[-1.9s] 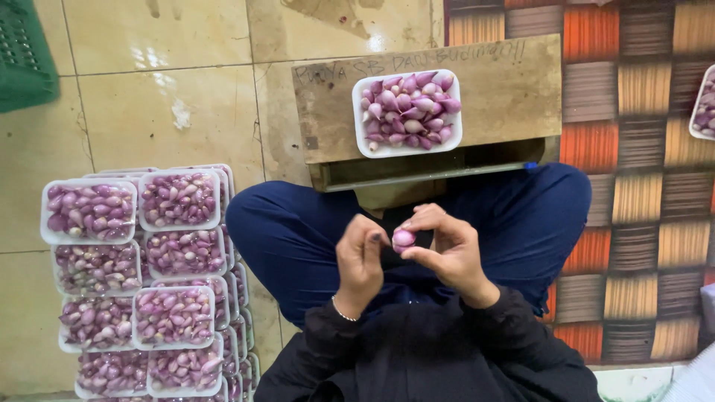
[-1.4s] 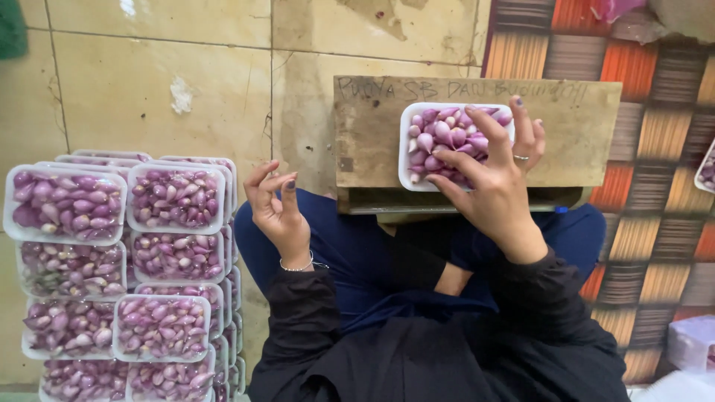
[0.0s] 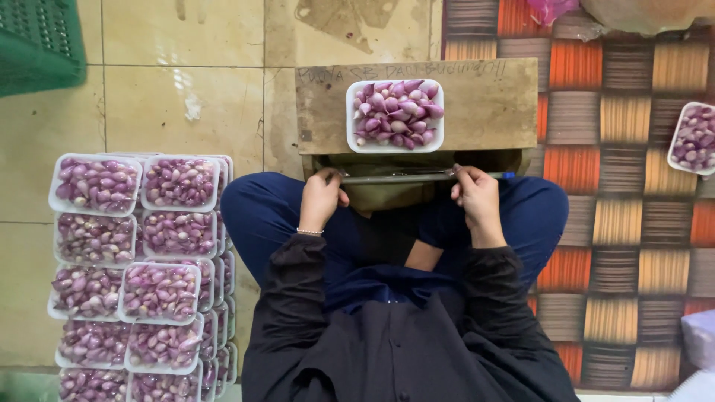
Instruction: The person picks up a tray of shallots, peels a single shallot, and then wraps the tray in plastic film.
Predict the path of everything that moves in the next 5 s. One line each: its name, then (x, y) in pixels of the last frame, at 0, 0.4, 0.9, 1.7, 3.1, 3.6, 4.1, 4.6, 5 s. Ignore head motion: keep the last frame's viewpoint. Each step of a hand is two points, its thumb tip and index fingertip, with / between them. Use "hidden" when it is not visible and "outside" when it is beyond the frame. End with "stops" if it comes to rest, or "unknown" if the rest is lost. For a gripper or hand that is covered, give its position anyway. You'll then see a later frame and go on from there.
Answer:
white tray of shallots: (394, 116) (394, 116) (394, 116) (394, 116) (394, 116) (394, 116) (394, 116) (396, 131) (397, 166)
sheet of clear plastic film: (397, 175) (396, 175) (397, 179) (383, 176) (413, 177) (394, 71) (393, 94) (396, 113) (396, 158)
left hand: (339, 176)/(343, 176) (334, 177)/(340, 179) (335, 178)/(340, 183) (336, 179)/(341, 184) (312, 173)/(318, 195) (352, 36)/(355, 43) (350, 82)/(369, 76) (349, 104)/(367, 96) (352, 129)/(368, 130)
right hand: (456, 168)/(449, 169) (457, 175)/(449, 176) (445, 156)/(451, 152) (420, 132)/(421, 134) (522, 189)/(499, 198) (452, 41)/(442, 48) (430, 75)/(426, 72) (438, 97)/(434, 96) (450, 131)/(436, 127)

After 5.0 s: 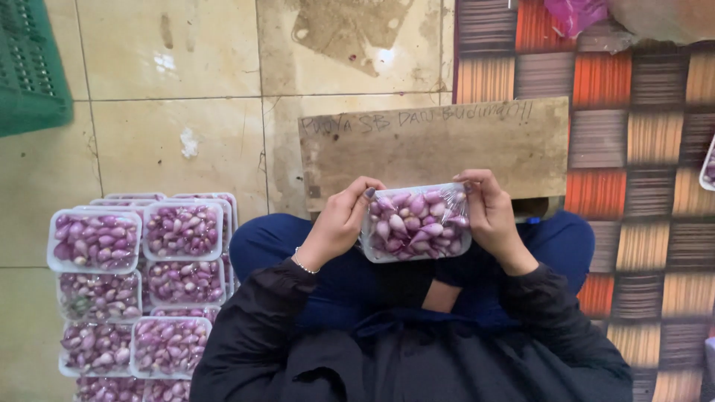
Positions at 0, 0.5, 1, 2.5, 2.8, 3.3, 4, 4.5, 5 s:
white tray of shallots: (416, 222) (413, 264) (413, 258) (405, 252) (406, 255) (407, 256) (414, 243) (412, 252) (394, 283)
sheet of clear plastic film: (416, 220) (409, 266) (405, 260) (401, 254) (401, 258) (402, 259) (414, 244) (410, 255) (390, 285)
blue sliding film cutter: (534, 220) (534, 220) (534, 220) (521, 218) (463, 220) (458, 217) (326, 234) (331, 238) (331, 238)
left hand: (367, 193)/(384, 191) (357, 255)/(363, 248) (402, 305)/(399, 279) (404, 278)/(397, 257) (407, 279)/(399, 260) (407, 280)/(399, 263) (403, 274)/(396, 257) (407, 278)/(403, 267) (386, 296)/(384, 282)
right hand: (473, 186)/(458, 181) (461, 230)/(446, 225) (457, 230)/(443, 227) (515, 225)/(525, 214) (466, 219)/(468, 216) (460, 216)/(462, 213) (337, 245)/(337, 233) (435, 279)/(422, 275) (485, 260)/(402, 260)

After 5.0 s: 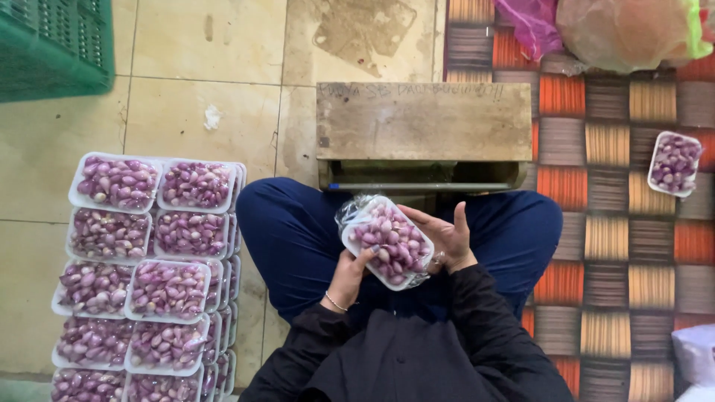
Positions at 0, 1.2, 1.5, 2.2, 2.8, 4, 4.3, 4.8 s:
white tray of shallots: (388, 242) (384, 333) (376, 338) (372, 337) (386, 342) (367, 349) (382, 330) (400, 302)
sheet of clear plastic film: (384, 239) (391, 327) (384, 331) (377, 330) (392, 326) (367, 347) (380, 330) (402, 292)
left hand: (380, 245)/(378, 238) (388, 327)/(397, 303) (377, 332)/(392, 302) (375, 335)/(388, 300) (380, 369)/(396, 314) (363, 312)/(376, 327) (355, 267)/(397, 292) (384, 305)/(396, 303)
right hand: (468, 205)/(396, 209) (452, 309)/(439, 292) (443, 301)/(435, 288) (407, 306)/(409, 306) (403, 269)/(405, 277) (375, 301)/(364, 306) (413, 284)/(399, 297) (451, 310)/(443, 296)

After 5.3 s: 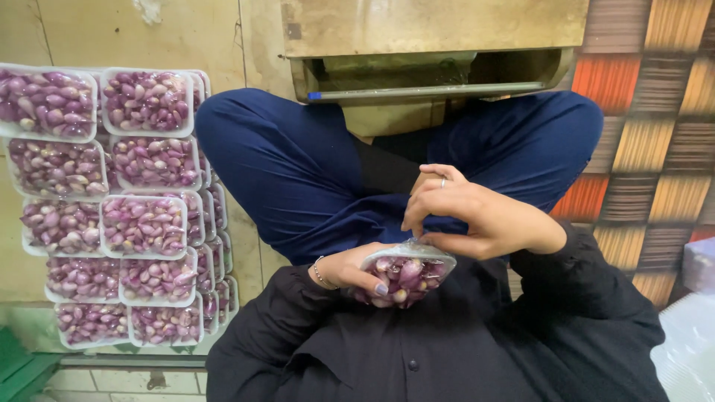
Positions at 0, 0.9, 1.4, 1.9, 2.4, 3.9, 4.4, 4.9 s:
white tray of shallots: (402, 277) (398, 280) (396, 280) (396, 286) (404, 285) (397, 293) (406, 299) (393, 274)
sheet of clear plastic film: (404, 268) (402, 264) (403, 267) (399, 274) (407, 272) (394, 281) (404, 270) (393, 274)
left hand: (387, 292)/(431, 262) (388, 279)/(417, 264) (388, 292)/(430, 264) (395, 302)/(426, 279) (394, 299)/(434, 276) (394, 322)/(413, 297) (393, 327)/(438, 282) (365, 233)/(369, 238)
right hand: (417, 236)/(414, 235) (447, 252)/(459, 255) (478, 281)/(459, 234) (421, 256)/(415, 262) (411, 226)/(407, 235) (420, 297)/(401, 294) (374, 216)/(365, 201) (368, 232)/(367, 225)

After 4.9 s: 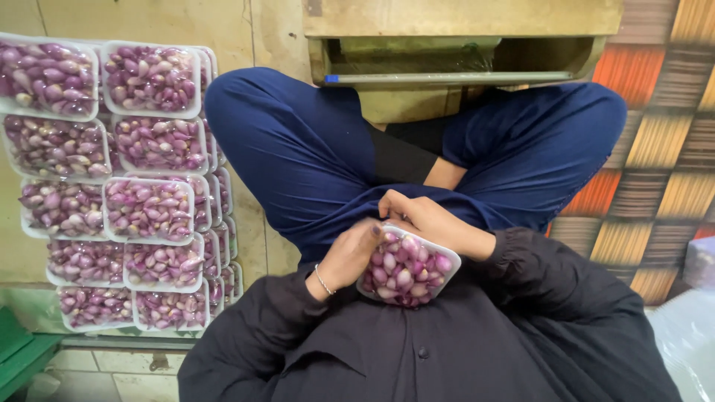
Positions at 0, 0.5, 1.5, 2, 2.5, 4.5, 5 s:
white tray of shallots: (409, 268) (379, 241) (147, 148) (149, 147) stops
sheet of clear plastic film: (409, 268) (379, 241) (147, 148) (149, 147) stops
left hand: (380, 225)/(383, 230) (315, 217)/(349, 211) (110, 175)/(101, 167) (107, 170)/(98, 164) (118, 179)/(82, 165) unknown
right hand: (385, 224)/(383, 217) (372, 199)/(368, 194) (189, 131)/(181, 112) (194, 133)/(191, 114) (219, 162)/(212, 126) outside outside

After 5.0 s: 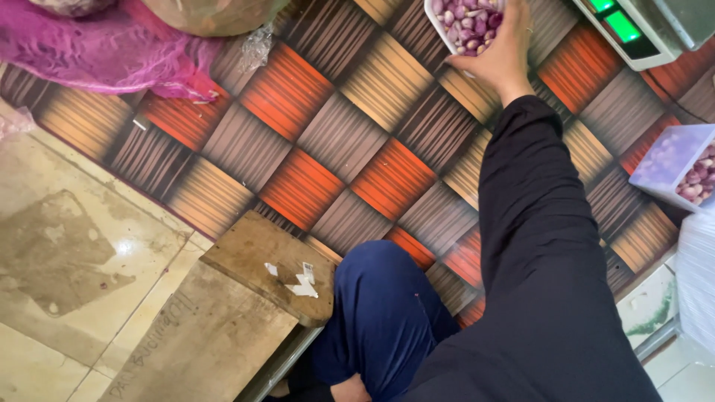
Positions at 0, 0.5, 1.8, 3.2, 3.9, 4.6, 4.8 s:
white tray of shallots: (467, 20) (366, 91) outside stops
right hand: (447, 56)/outside (394, 149)/(390, 30) outside outside outside outside outside

